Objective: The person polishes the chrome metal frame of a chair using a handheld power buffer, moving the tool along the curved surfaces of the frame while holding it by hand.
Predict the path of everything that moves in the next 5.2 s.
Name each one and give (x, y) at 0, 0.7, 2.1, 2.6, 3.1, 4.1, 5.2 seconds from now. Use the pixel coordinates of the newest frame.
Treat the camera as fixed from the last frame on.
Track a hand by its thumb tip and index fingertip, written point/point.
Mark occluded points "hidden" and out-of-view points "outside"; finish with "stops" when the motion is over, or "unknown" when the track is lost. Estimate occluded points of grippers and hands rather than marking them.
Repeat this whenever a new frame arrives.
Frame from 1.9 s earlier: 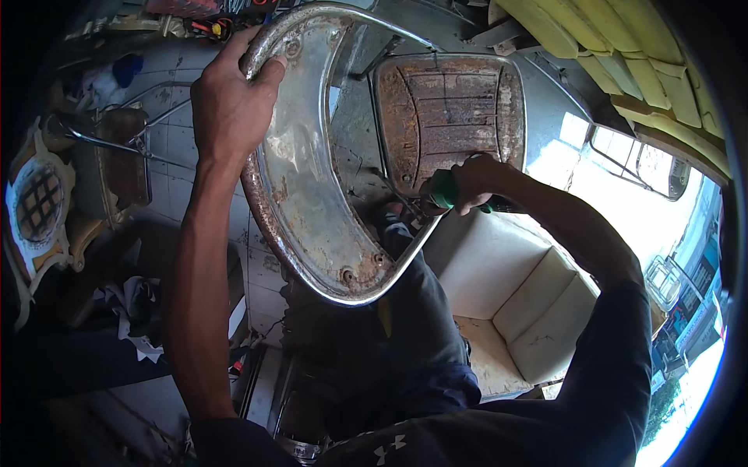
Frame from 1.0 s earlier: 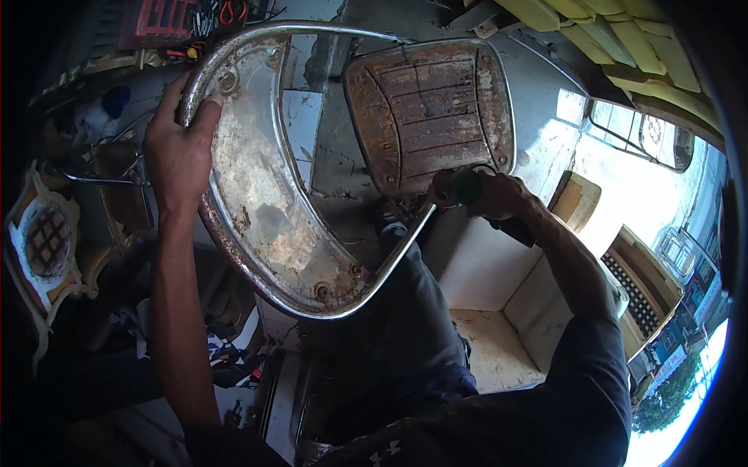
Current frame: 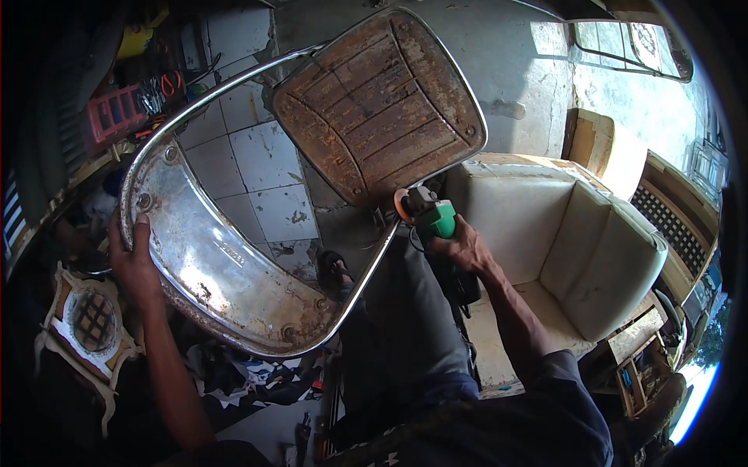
green angle grinder with buffing disc: (438, 221) (441, 222) (429, 250) (418, 250) (386, 298) (426, 225) (449, 201)
left hand: (139, 218)/(125, 208) (129, 219)/(116, 208) (120, 218)/(108, 206) (123, 207)/(109, 194) (126, 200)/(117, 183) (124, 209)/(111, 193) (127, 216)/(115, 202)
right hand: (433, 250)/(448, 234) (438, 245)/(452, 232) (417, 267)/(435, 259) (407, 271)/(431, 260) (380, 317)/(385, 296) (418, 245)/(432, 235) (445, 224)/(459, 213)

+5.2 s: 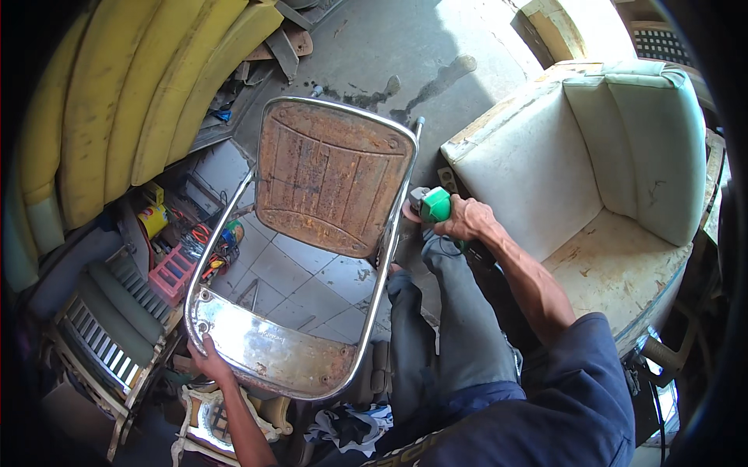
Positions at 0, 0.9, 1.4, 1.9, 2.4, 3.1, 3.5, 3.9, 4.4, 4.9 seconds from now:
rusty chrome folding chair: (316, 230) (300, 240) (255, 250) (248, 258) (266, 259) (273, 257) (270, 262) (273, 263) (266, 275) (260, 283)
green angle grinder with buffing disc: (436, 205) (295, 199) (222, 293) (246, 271) (234, 313) (243, 324) (236, 313) (256, 327) (252, 342) (268, 355)
left hand: (203, 335)/(193, 330) (203, 334)/(206, 328) (203, 347)/(224, 333) (205, 339)/(225, 334) (232, 353)/(243, 327) (234, 350)/(241, 327) (238, 345)/(238, 326) (238, 347)/(240, 327) (245, 345)/(247, 330) (247, 343)/(246, 326)
right hand: (440, 229)/(457, 208) (300, 227)/(317, 190) (238, 309)/(227, 276) (252, 294)/(257, 263) (247, 330)/(231, 295) (252, 338)/(241, 302) (250, 336)/(238, 301) (270, 346)/(255, 311) (264, 362)/(254, 327) (280, 375)/(263, 332)

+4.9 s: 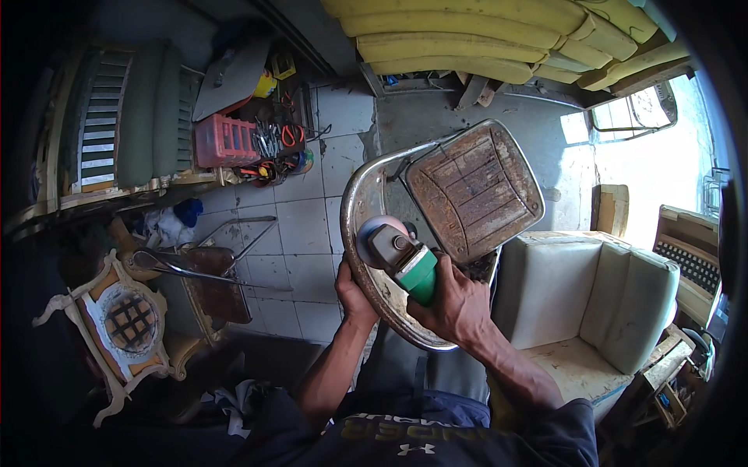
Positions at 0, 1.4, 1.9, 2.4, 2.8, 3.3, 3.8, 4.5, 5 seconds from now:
rusty chrome folding chair: (442, 215) (447, 219) (455, 219) (458, 196) (475, 199) (466, 196) (461, 195) (423, 188) (431, 189)
green angle grinder with buffing disc: (417, 274) (461, 340) (549, 365) (557, 382) (577, 276) (560, 266) (551, 301) (497, 292) (496, 295)
left hand: (345, 256)/(365, 239) (335, 252)/(357, 233) (343, 214)/(337, 193) (343, 226)/(335, 203) (368, 222)/(356, 210) (370, 225)/(359, 219) (363, 228)/(372, 217) (360, 228)/(372, 221) (366, 230)/(383, 223)
right hand: (411, 302)/(438, 251) (461, 367)/(476, 322) (539, 386)/(557, 361) (547, 398)/(560, 382) (577, 304)/(590, 277) (574, 298)/(577, 270) (557, 333)/(571, 300) (482, 336)/(517, 312) (485, 335)/(501, 304)

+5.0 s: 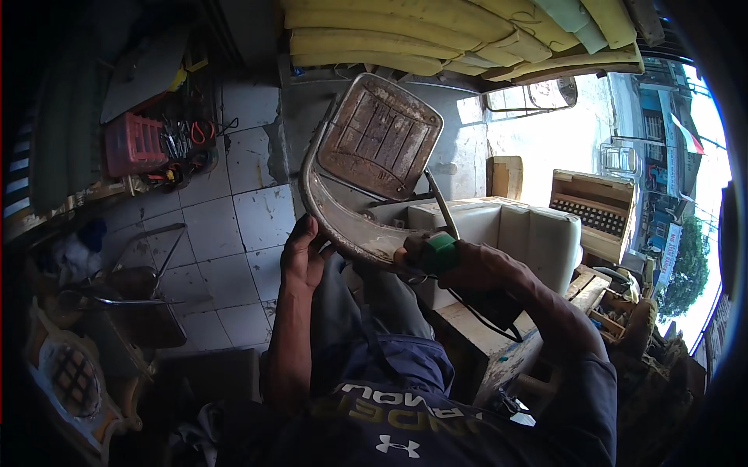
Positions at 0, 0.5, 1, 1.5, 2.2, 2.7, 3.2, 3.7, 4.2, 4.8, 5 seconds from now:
rusty chrome folding chair: (365, 174) (359, 169) (352, 159) (354, 158) (352, 153) (346, 153) (356, 156) (366, 162) (376, 163) (382, 170) (386, 170)
green angle grinder with buffing disc: (439, 255) (432, 254) (421, 260) (403, 267) (357, 203) (349, 212) (356, 244) (420, 303) (397, 292) (361, 274) (435, 292)
left hand: (310, 218)/(320, 210) (306, 218)/(319, 205) (311, 223)/(329, 215) (302, 218)/(327, 219) (302, 220)/(333, 227) (300, 219)/(337, 227) (296, 217)/(330, 223) (290, 215)/(322, 225) (283, 208)/(310, 219) (278, 207)/(302, 217) (280, 210)/(299, 214)
right hand: (440, 287)/(443, 262) (431, 283)/(426, 262) (412, 284)/(424, 265) (382, 291)/(408, 266) (348, 234)/(373, 219) (335, 246)/(378, 217) (345, 281)/(389, 253) (394, 326)/(433, 319) (381, 321)/(416, 312) (347, 305)/(383, 289) (422, 319)/(450, 306)

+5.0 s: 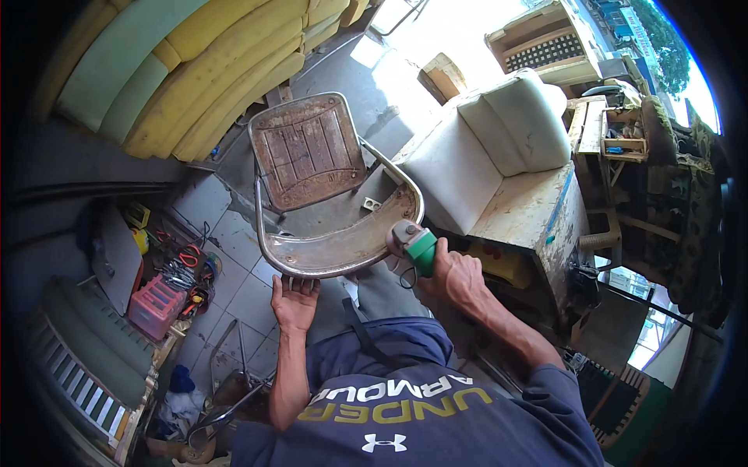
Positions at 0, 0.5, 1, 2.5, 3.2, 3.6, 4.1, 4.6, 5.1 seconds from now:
rusty chrome folding chair: (320, 184) (321, 181) (343, 183) (353, 171) stops
green angle grinder with buffing disc: (422, 251) (393, 277) (444, 237) (453, 228) (462, 206) (435, 236) (435, 236) (452, 211) (464, 216)
left hand: (273, 277)/(289, 267) (271, 273)/(280, 261) (322, 269)/(329, 253) (336, 251)/(347, 251) (337, 249)/(348, 248) (342, 251)/(355, 250) stops
right hand: (425, 280)/(444, 253) (406, 299)/(415, 266) (447, 260)/(461, 232) (449, 248)/(465, 229) (456, 232)/(474, 214) (446, 256)/(456, 235) (446, 252)/(456, 230) (461, 232)/(470, 212) (456, 239)/(477, 224)

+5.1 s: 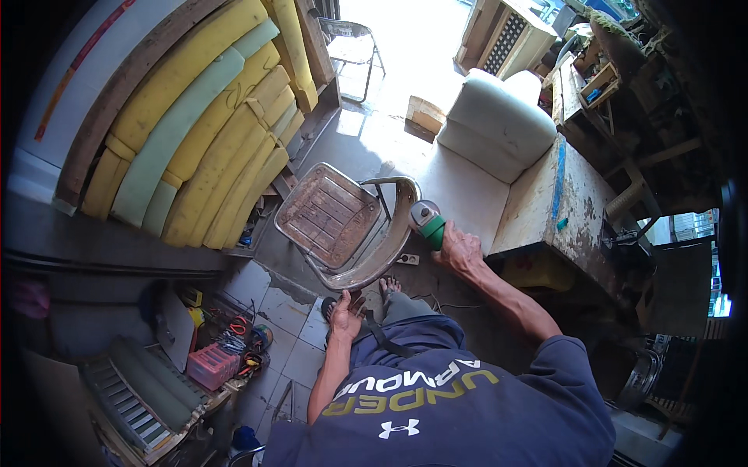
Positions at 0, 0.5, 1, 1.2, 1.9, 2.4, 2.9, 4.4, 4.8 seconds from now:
green angle grinder with buffing disc: (434, 230) (418, 253) (411, 263) (411, 263) (391, 274) (374, 288) (384, 288) (320, 269) (332, 263)
left hand: (344, 291)/(353, 290) (285, 302)/(293, 302) (279, 337)/(282, 339) (287, 335)/(290, 337) (274, 348)/(277, 349) (282, 338)/(286, 340) (278, 351)/(282, 353) (317, 405)/(322, 402) (346, 384)/(344, 380)
right hand: (433, 253)/(450, 233) (406, 278)/(429, 263) (405, 287)/(428, 271) (407, 288)/(429, 270) (398, 294)/(415, 274) (381, 310)/(396, 290) (384, 307)/(400, 289) (329, 282)/(329, 263) (345, 277)/(344, 258)

